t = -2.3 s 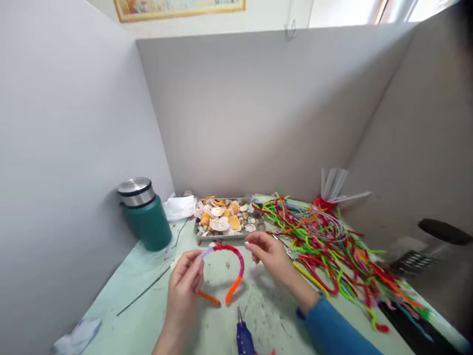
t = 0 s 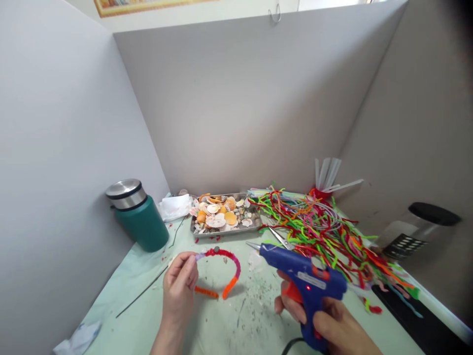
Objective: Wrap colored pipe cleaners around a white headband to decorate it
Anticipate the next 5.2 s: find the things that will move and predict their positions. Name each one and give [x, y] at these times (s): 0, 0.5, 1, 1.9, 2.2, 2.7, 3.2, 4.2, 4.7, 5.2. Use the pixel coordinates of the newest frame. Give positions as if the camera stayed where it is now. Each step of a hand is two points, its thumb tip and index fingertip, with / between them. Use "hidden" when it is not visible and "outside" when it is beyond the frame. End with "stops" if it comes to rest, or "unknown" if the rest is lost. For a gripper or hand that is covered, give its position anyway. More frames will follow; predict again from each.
blue hot glue gun: [307, 277] [282, 273] [273, 271] [274, 273] [274, 303] [237, 337] stops
small white seashell: [251, 266] [251, 266] [251, 266] [251, 266] [251, 266] [252, 262] [247, 257] [233, 243] [228, 245] [228, 249]
right hand: [307, 309]/[281, 289] [270, 288]/[269, 294] [265, 286]/[253, 262] [264, 290]/[254, 268] [266, 322]/[275, 316] [258, 265]/[254, 265] [250, 256]/[245, 254] [238, 247]/[230, 245] [234, 250]/[225, 245] [234, 255]/[230, 244]

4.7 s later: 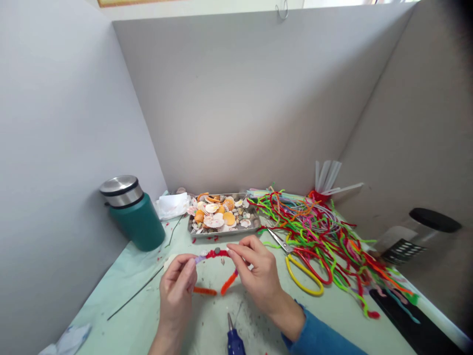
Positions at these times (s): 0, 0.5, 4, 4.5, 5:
pipe-cleaner-wrapped headband: [222, 253] [222, 254] [232, 245] [235, 248] [233, 250]
blue hot glue gun: [235, 342] [235, 342] hidden hidden [270, 294]
small white seashell: [228, 248] [228, 252] [239, 243] [244, 245] [241, 241]
left hand: [192, 261]/[195, 261] [192, 261]/[196, 261] [204, 262]/[210, 269] [215, 267]/[219, 270] [218, 270]/[220, 272]

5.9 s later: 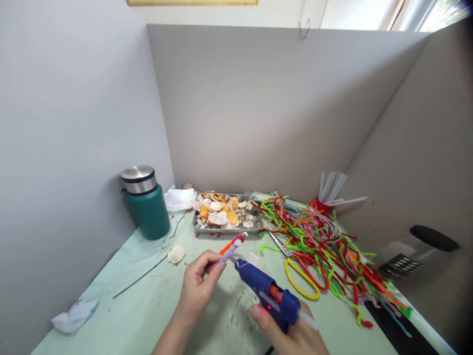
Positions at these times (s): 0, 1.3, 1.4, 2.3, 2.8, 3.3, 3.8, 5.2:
pipe-cleaner-wrapped headband: [237, 243] [225, 229] [226, 229] [232, 237] [230, 239] [231, 238] [231, 239] [230, 245]
blue hot glue gun: [269, 293] [229, 324] stops
small white seashell: [245, 235] hidden hidden hidden hidden hidden hidden [242, 246]
small grayish seashell: hidden hidden hidden [231, 242] [224, 246] [226, 245] [225, 246] [209, 248]
left hand: [223, 263]/[223, 265] [206, 255]/[209, 253] [208, 255]/[211, 254] [217, 257]/[219, 257] [218, 256]/[220, 257] [219, 256]/[221, 257] [218, 256]/[221, 257] [211, 254]/[212, 244]
right hand: [257, 302]/[259, 311] [231, 262]/[228, 257] [228, 259]/[226, 257] [243, 248]/[230, 244] [234, 254]/[223, 248] [234, 252]/[227, 249] [233, 251]/[225, 249] [247, 261]/[242, 266]

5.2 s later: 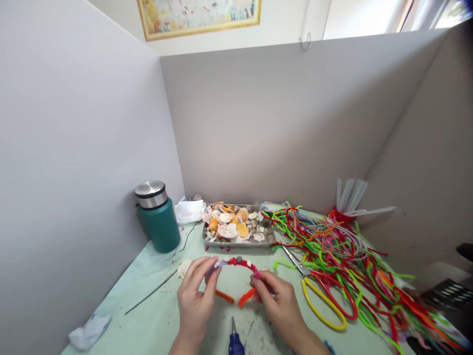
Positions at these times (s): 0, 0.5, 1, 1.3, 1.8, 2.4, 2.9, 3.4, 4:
pipe-cleaner-wrapped headband: [236, 261] [237, 260] [243, 247] [244, 246] [243, 240] [243, 248] [244, 253] [244, 250] [226, 244]
small white seashell: [249, 263] [250, 262] [256, 249] [257, 248] [255, 241] [256, 250] [258, 256] [258, 251] [238, 243]
small grayish seashell: [217, 264] [217, 263] [227, 248] [228, 246] [227, 248] [227, 250] [228, 253] [229, 251] [208, 245]
left hand: [217, 271]/[219, 261] [218, 269]/[213, 252] [222, 267]/[223, 263] [223, 268]/[222, 261] [224, 268]/[224, 266] [220, 266]/[220, 261] [222, 266]/[221, 258] [223, 269]/[225, 267] [209, 263]/[211, 262]
right hand: [255, 280]/[251, 285] [255, 279]/[252, 286] [261, 272]/[257, 268] [259, 273]/[253, 274] [260, 275]/[254, 271] [258, 275]/[255, 277] [261, 274]/[255, 274] [262, 272]/[257, 276] [220, 233]/[221, 219]

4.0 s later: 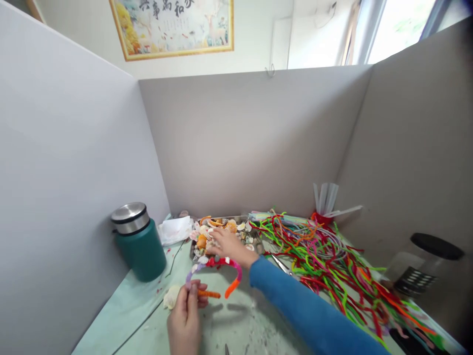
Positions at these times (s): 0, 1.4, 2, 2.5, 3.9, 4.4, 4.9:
pipe-cleaner-wrapped headband: [215, 262] [214, 254] [224, 235] [213, 241] [237, 197] [236, 198] [236, 202]
small white seashell: [227, 260] [226, 251] hidden hidden [246, 198] hidden hidden
metal tray of seashells: [225, 240] [218, 230] stops
left hand: [197, 287]/[200, 285] [195, 286]/[197, 282] [200, 286]/[197, 278] [204, 287]/[205, 283] [206, 287]/[205, 283] [206, 287]/[207, 283] [208, 292]/[207, 286]
right hand: [208, 251]/[208, 236] [224, 243]/[222, 242] [239, 251]/[240, 258] [227, 256]/[228, 258] [246, 215]/[248, 213] [245, 215]/[246, 213] [267, 283]/[265, 287]

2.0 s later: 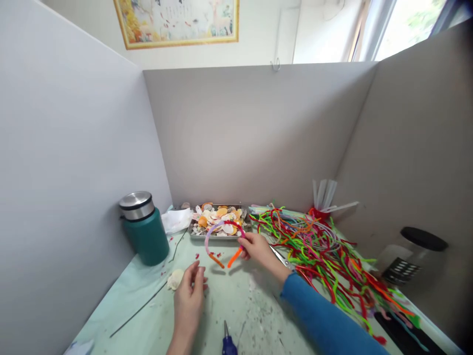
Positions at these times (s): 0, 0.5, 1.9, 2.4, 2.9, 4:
pipe-cleaner-wrapped headband: [225, 223] [215, 229] [238, 190] [237, 191] [238, 193] [236, 188]
left hand: [202, 269]/[199, 262] [206, 269]/[207, 267] [207, 269]/[207, 267] [208, 270]/[208, 267] [209, 274]/[209, 270] [211, 274]/[212, 272]
right hand: [239, 240]/[240, 246] [228, 244]/[228, 246] [246, 208]/[248, 206] [245, 208]/[246, 206] [264, 267]/[262, 270] [245, 202]/[246, 199]

